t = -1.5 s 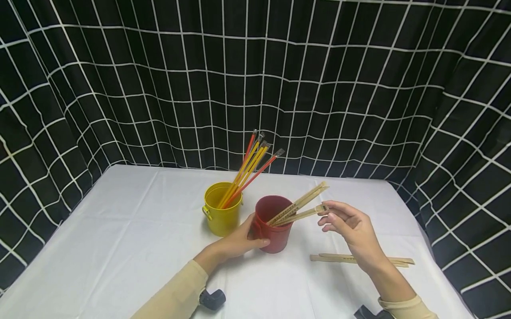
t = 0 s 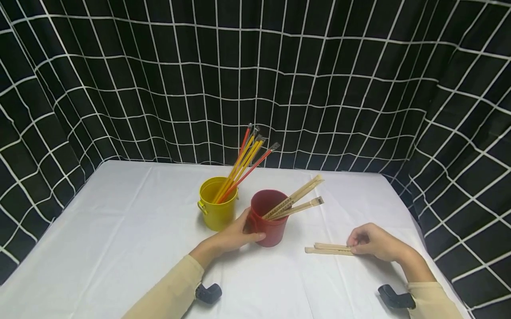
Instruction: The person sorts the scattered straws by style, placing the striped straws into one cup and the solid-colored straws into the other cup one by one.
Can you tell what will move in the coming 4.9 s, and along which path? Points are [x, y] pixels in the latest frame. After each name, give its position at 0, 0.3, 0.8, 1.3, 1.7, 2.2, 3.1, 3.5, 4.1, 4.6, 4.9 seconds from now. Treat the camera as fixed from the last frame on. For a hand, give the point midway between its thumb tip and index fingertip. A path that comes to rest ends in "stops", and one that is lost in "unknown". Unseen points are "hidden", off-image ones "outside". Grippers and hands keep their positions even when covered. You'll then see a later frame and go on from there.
paper-wrapped straw: [356, 248] [358, 234] [373, 218] [377, 207] [382, 203] [385, 201] [370, 205] [343, 194] [315, 201] [313, 198] [310, 201]
right hand: [351, 241] [355, 229] [364, 204] [374, 195] [380, 192] [378, 197] [360, 200] [339, 191] [317, 197] stops

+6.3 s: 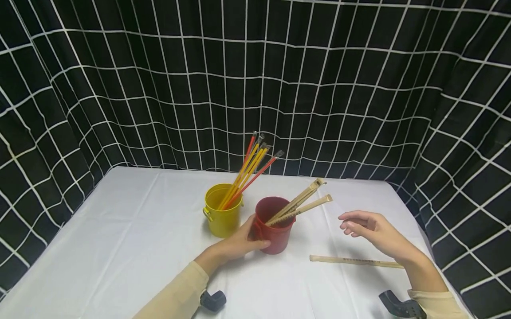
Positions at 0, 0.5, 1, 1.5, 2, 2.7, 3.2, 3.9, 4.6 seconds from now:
paper-wrapped straw: [359, 261] [359, 261] [359, 261] [360, 262] [358, 257] [356, 236] [355, 222] [367, 216] [374, 212]
right hand: [345, 216] [347, 233] [345, 245] [346, 253] [345, 247] [350, 217] [360, 209] [371, 202] [375, 203]

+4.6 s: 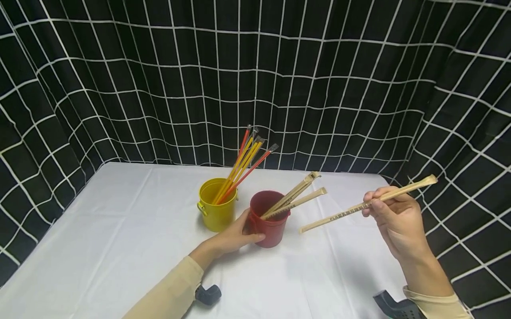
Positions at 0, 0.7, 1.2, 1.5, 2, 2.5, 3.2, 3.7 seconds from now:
paper-wrapped straw: [367, 205] [347, 194] [331, 195] [318, 200] [303, 205] [296, 208] stops
right hand: [368, 196] [350, 184] [336, 188] [325, 194] [311, 200] [305, 203] [308, 210] [327, 205]

